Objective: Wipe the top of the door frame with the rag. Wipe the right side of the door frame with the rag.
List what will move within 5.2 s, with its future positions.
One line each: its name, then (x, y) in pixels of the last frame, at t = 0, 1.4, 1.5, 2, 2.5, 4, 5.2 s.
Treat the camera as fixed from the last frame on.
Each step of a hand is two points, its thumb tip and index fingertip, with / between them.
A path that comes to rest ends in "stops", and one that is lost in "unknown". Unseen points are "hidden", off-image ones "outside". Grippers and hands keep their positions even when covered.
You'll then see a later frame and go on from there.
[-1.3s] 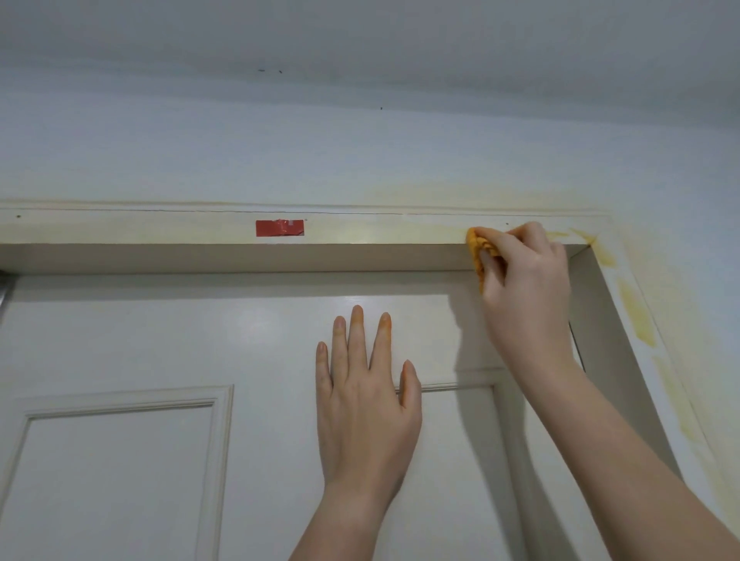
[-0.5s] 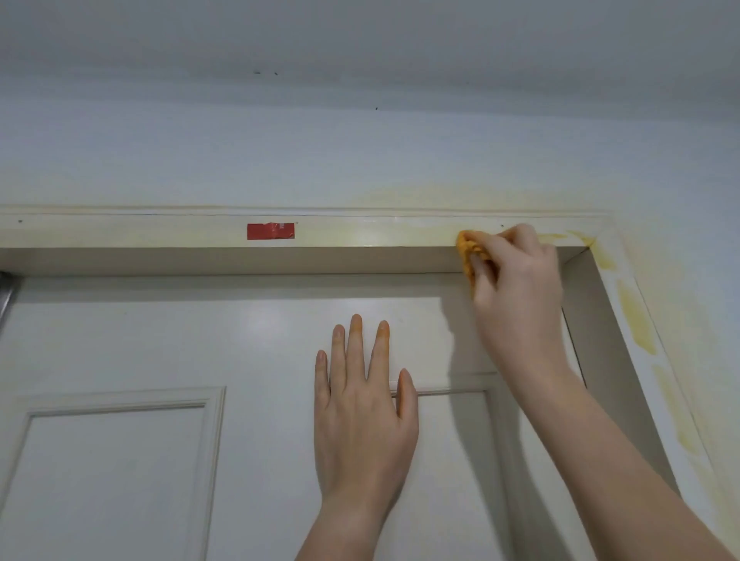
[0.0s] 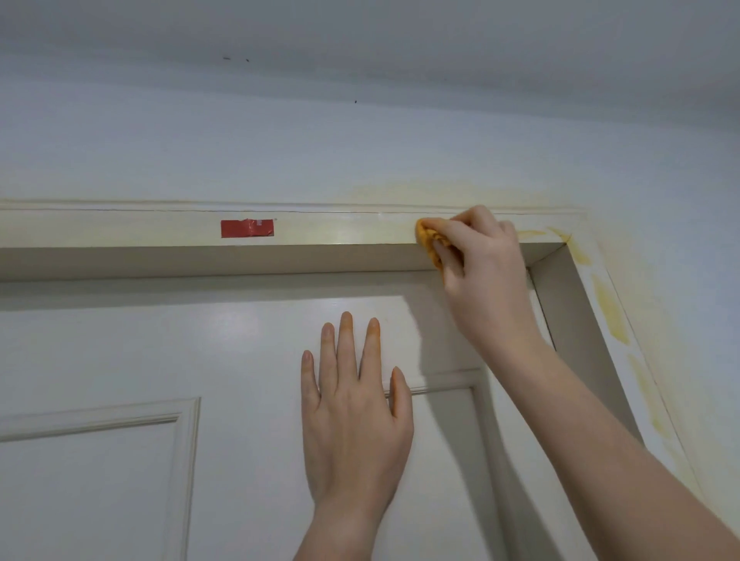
orange rag: (429, 239) (475, 239) (479, 238) (494, 233) (537, 238) (574, 244) (604, 267)
left hand: (395, 374)/(370, 322) (368, 378)/(344, 328) (371, 377)/(345, 327) (378, 374)/(350, 327) (388, 372)/(355, 327) (439, 374)/(406, 328) (450, 388)/(420, 341)
right hand: (444, 242)/(425, 231) (493, 253)/(475, 228) (497, 249)/(479, 230) (513, 237)/(494, 224) (551, 242)/(531, 225) (581, 240)/(567, 227) (604, 260)/(590, 243)

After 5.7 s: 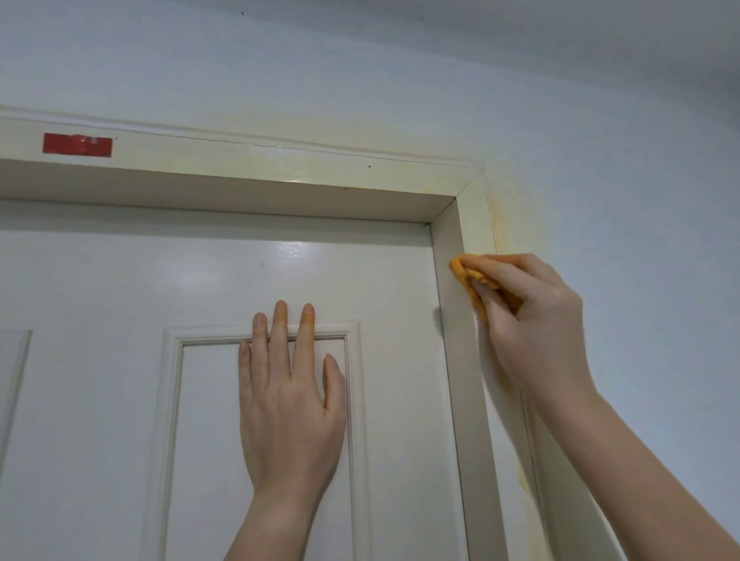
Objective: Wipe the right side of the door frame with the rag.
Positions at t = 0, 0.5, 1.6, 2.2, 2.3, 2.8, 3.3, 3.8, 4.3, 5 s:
orange rag: (476, 281) (478, 282) (483, 332) (501, 392) (485, 388) (516, 415) (537, 514) outside outside outside
left hand: (322, 357)/(300, 305) (331, 375)/(306, 320) (355, 414)/(331, 358) (356, 427)/(328, 375) (357, 428)/(329, 376) (357, 437)/(327, 386) (360, 476)/(330, 421) (359, 507)/(331, 454) (358, 527)/(330, 474) (357, 534)/(331, 483)
right hand: (477, 279)/(466, 258) (483, 280)/(470, 258) (489, 331)/(477, 305) (507, 395)/(494, 364) (493, 390)/(479, 363) (520, 417)/(512, 385) (540, 521)/(530, 478) outside/(520, 557) outside outside

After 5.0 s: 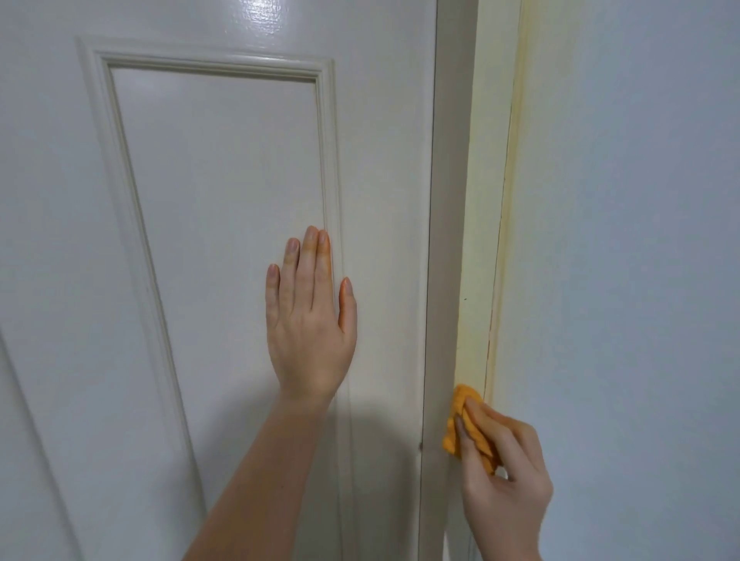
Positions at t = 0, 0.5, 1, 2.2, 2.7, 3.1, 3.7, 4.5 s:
orange rag: (465, 425) (447, 450) (460, 505) (451, 545) outside (484, 525) (471, 529) (465, 454)
left hand: (332, 277)/(307, 235) (335, 281)/(309, 240) (409, 470)/(409, 427) (416, 481)/(401, 460) (424, 481)/(416, 453) (456, 513)/(448, 472) (456, 490)/(434, 479) (444, 431)/(440, 434)
right hand: (460, 428)/(469, 407) (440, 448)/(444, 428) (473, 493)/(466, 460) (484, 517)/(479, 547) (455, 533)/(462, 560) (491, 496)/(466, 492) (483, 489)/(493, 468) (455, 458)/(476, 425)

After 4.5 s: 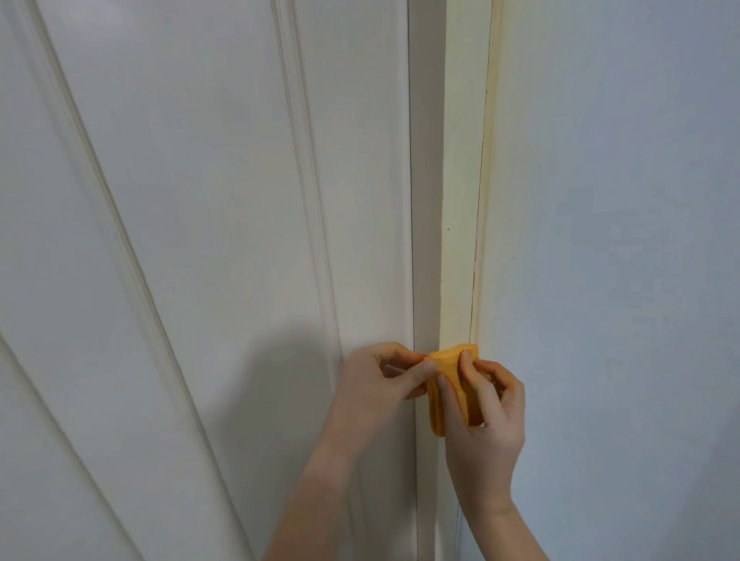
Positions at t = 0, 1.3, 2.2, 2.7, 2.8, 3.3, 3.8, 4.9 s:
orange rag: (452, 382) (440, 298) (442, 186) (445, 34) (446, 4) outside outside outside
left hand: (431, 362)/(428, 365) (213, 176)/(200, 131) (170, 87)/(142, 29) (159, 49)/outside (154, 42)/outside outside outside outside
right hand: (443, 386)/(463, 356) (434, 297)/(461, 283) (433, 183)/(461, 162) (436, 35)/(461, 3) (435, 1)/outside outside outside outside

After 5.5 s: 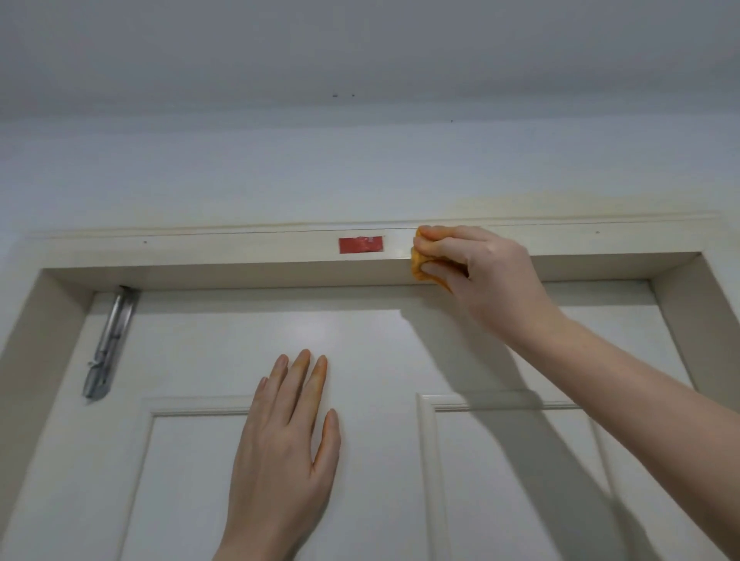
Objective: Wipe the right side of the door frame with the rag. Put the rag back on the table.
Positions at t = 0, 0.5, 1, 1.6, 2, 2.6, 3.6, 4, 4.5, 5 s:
orange rag: (425, 254) (428, 260) (423, 258) (354, 260) (237, 263) (87, 265) (39, 414) outside outside hidden
left hand: (329, 411)/(319, 357) (266, 426)/(264, 368) (274, 436)/(265, 376) (265, 444)/(259, 383) (170, 427)/(171, 370) outside outside outside outside unknown
right hand: (431, 267)/(422, 251) (434, 268)/(429, 246) (428, 268)/(424, 245) (361, 268)/(355, 250) (241, 271)/(234, 255) (92, 278)/(84, 259) (21, 401)/(48, 363) outside outside unknown

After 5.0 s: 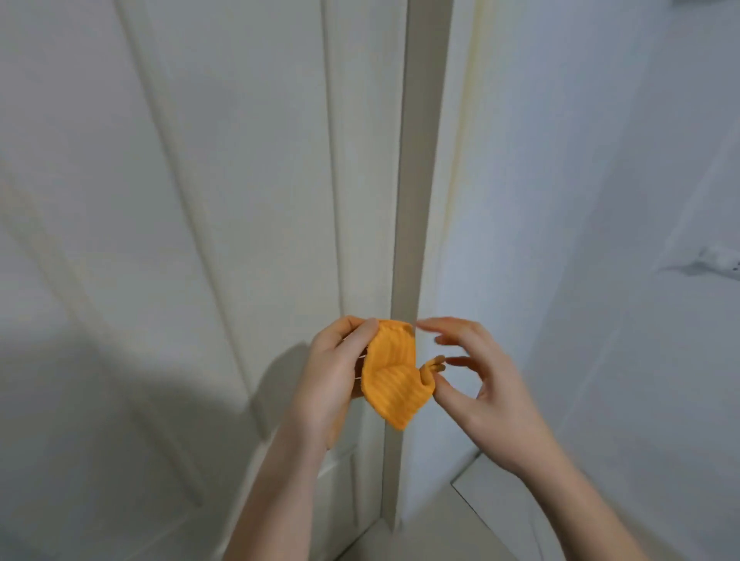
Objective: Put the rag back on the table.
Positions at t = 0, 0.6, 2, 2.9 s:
orange rag: (391, 372) (437, 354) outside outside
left hand: (372, 321)/(386, 338) (423, 316)/(430, 321) outside outside
right hand: (426, 372)/(417, 328) (447, 378)/(455, 355) outside outside

